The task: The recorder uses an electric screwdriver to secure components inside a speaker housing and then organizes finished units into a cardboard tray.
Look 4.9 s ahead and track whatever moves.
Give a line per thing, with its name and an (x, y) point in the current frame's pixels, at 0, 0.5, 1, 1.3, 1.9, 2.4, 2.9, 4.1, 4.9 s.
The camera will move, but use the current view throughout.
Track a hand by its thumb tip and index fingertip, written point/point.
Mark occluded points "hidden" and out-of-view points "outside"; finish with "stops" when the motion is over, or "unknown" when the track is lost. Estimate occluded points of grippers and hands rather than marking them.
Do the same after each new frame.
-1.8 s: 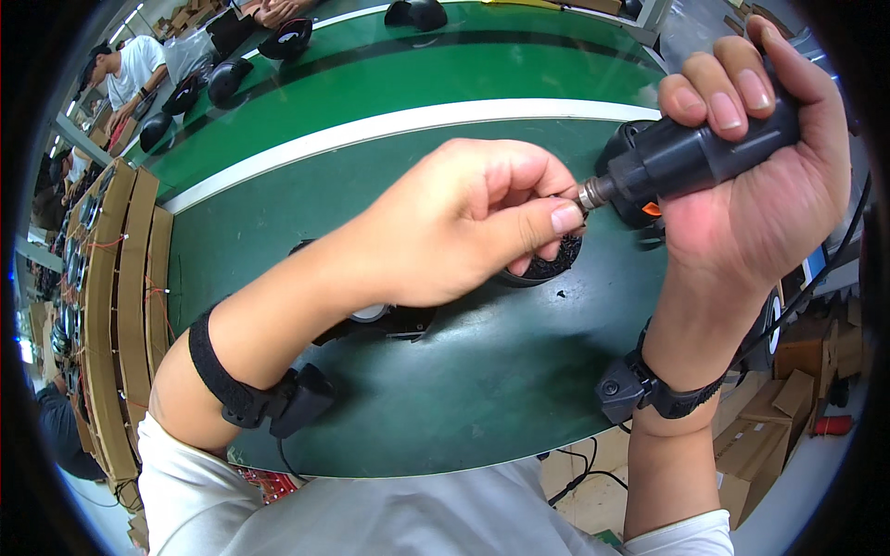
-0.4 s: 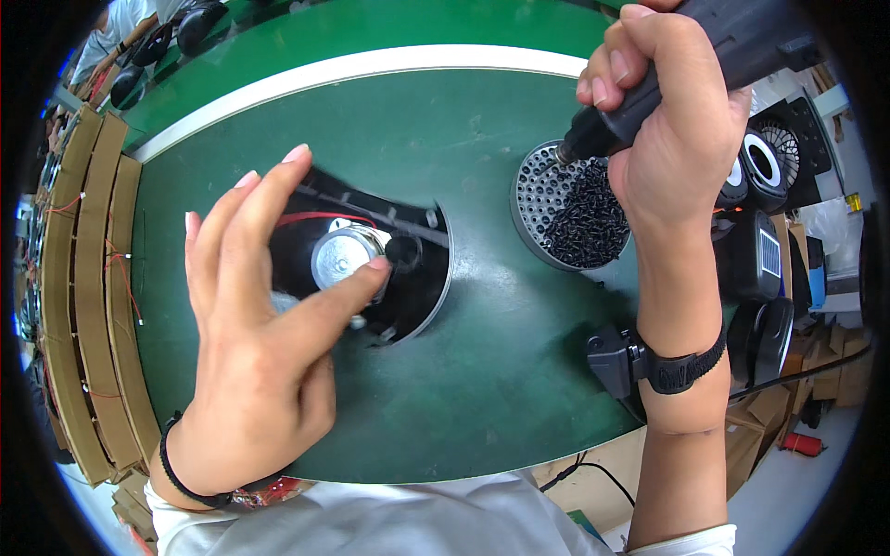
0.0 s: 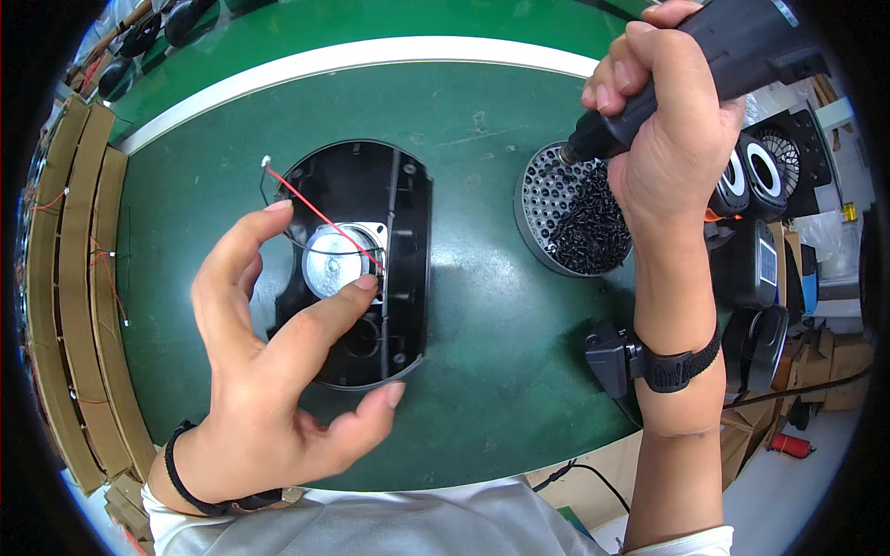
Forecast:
electric screwdriver: (688, 76) (708, 132) (668, 170) (625, 206) (589, 260) (575, 264) (659, 271) hidden hidden
black speaker housing with driver and red wire: (355, 264) (381, 260) (399, 259) (401, 260) (385, 251) (396, 249) (402, 244) (363, 3) outside
left hand: (381, 391)/(332, 297) (363, 350)/(369, 251) (372, 344)/(395, 264) (377, 344)/(397, 267) (377, 318)/(393, 254) (387, 312)/(401, 255) (392, 333)/(408, 267) (291, 207)/(281, 156) (304, 208)/(303, 170)
right hand: (654, 33)/(660, 15) (786, 81)/(765, 45) unknown

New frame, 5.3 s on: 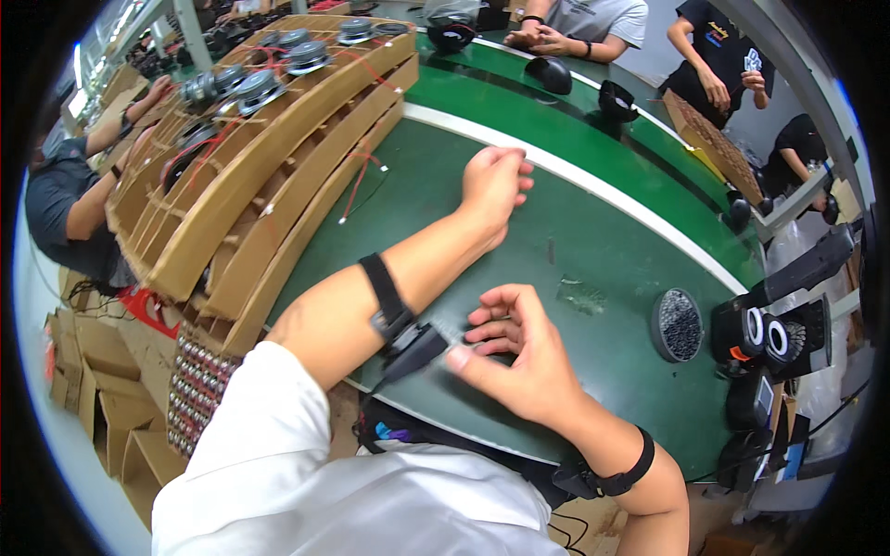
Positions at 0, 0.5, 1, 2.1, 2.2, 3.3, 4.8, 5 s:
round perforated tray of black screws: (676, 325) (676, 325) (676, 325) (663, 316) stops
left hand: (521, 152)/(523, 153) (510, 104)/(513, 103) (550, 174)/(553, 168) (620, 319)/(649, 264) (625, 325)/(655, 264) (622, 354)/(644, 259) (620, 312)/(646, 281) (618, 310)/(645, 279)
right hand: (452, 352)/(484, 302) (402, 395)/(451, 319) (649, 374)/(665, 369) (656, 304)/(684, 282) (653, 300)/(682, 278) (671, 283)/(667, 259) (658, 321)/(660, 306) (653, 351)/(652, 334)

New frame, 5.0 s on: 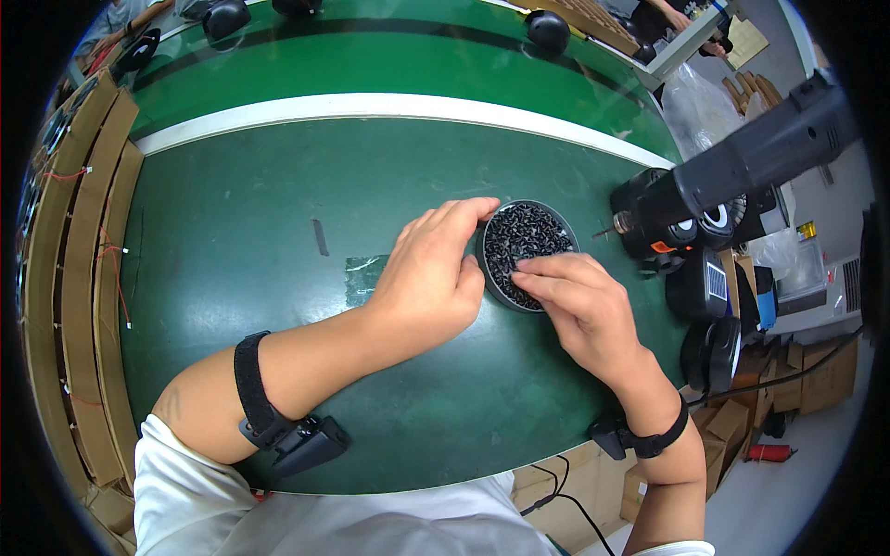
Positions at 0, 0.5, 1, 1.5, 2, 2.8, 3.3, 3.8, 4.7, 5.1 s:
left hand: (464, 258)/(489, 202) (461, 256)/(490, 202) (458, 258)/(491, 206) (451, 258)/(489, 203) (444, 270)/(486, 191) (436, 269)/(477, 194) (442, 202)/(464, 174) (435, 182)/(454, 152) (462, 365)/(454, 349) (501, 234)/(536, 204)
right hand: (537, 295)/(524, 276) (536, 289)/(531, 274) (535, 244)/(530, 229) (510, 273)/(507, 213) (511, 307)/(504, 229) (513, 330)/(536, 236) (495, 285)/(515, 197) (497, 238)/(505, 164) (601, 143)/(546, 130) (511, 303)/(577, 191)

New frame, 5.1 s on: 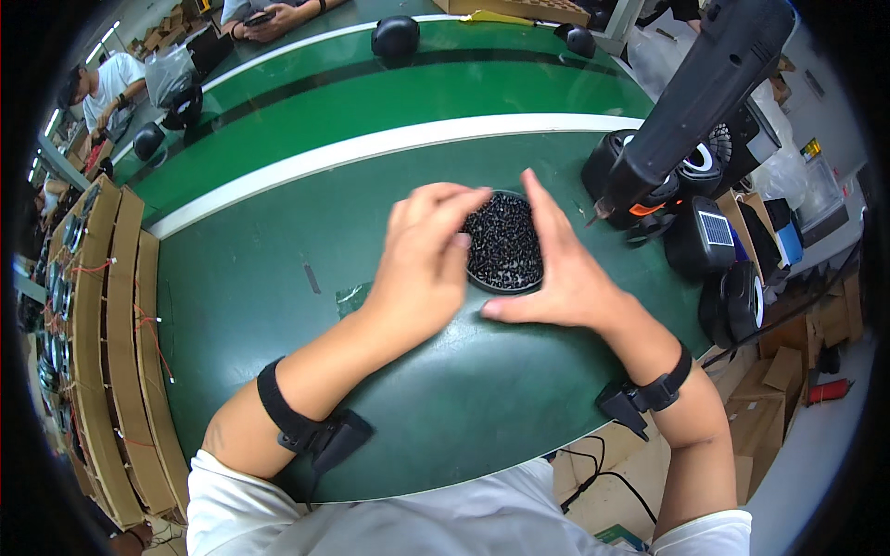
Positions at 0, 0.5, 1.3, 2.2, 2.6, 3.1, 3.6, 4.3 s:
round perforated tray of black screws: (505, 242) (491, 241) (479, 227) (495, 233) (502, 228) (513, 214) (511, 217) (523, 219)
left hand: (464, 240)/(488, 204) (386, 248)/(393, 210) (380, 236)/(389, 198) (378, 241)/(386, 205) (377, 243)/(386, 209) (378, 247)/(389, 214) (379, 247)/(390, 214) (379, 256)/(392, 218)
right hand: (494, 303)/(532, 179) (487, 288)/(518, 183) (484, 281)/(509, 177) (487, 286)/(517, 172) (492, 286)/(527, 166) (496, 271)/(540, 157) (494, 282)/(532, 164) (505, 276)/(543, 163)

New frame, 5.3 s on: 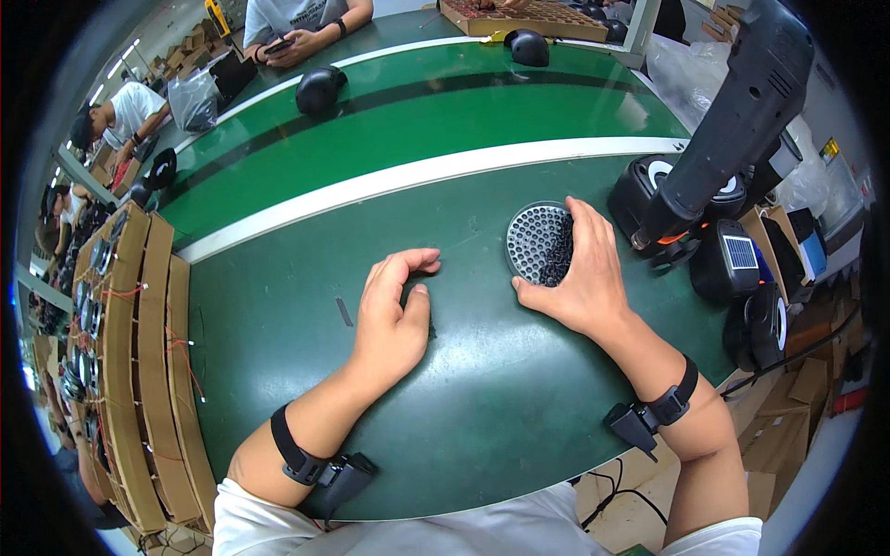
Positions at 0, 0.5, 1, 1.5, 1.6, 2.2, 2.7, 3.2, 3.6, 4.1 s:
left hand: (415, 291)/(429, 258) (423, 288)/(437, 253) (426, 289)/(441, 258) (433, 288)/(446, 260) (435, 286)/(446, 261) (607, 489)/(595, 414) (605, 428)/(574, 401) (574, 366)/(583, 398) (567, 404)/(563, 400) (573, 394)/(578, 379)
right hand: (525, 284)/(577, 202) (627, 266)/(622, 228) (576, 314)/(591, 308) (614, 265)/(603, 252) (616, 283)/(609, 273) (622, 95)/(620, 73) (464, 97)/(457, 87) (488, 98)/(480, 73) (400, 161)/(400, 137) (225, 317)/(209, 304)

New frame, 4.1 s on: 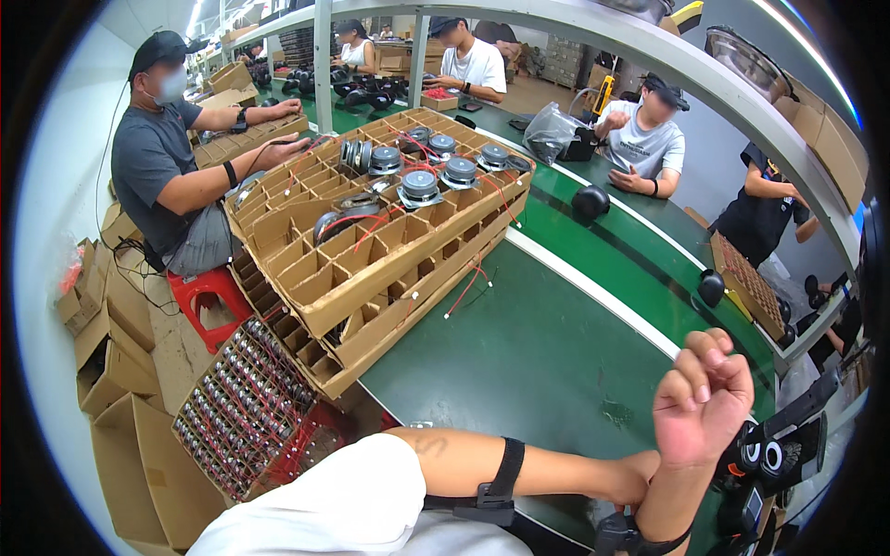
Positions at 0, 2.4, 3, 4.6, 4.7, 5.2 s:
left hand: (656, 504)/(660, 500) (725, 336)/(775, 226) (719, 342)/(750, 278) (690, 305)/(686, 269) (652, 276)/(655, 274) (606, 347)/(608, 352)

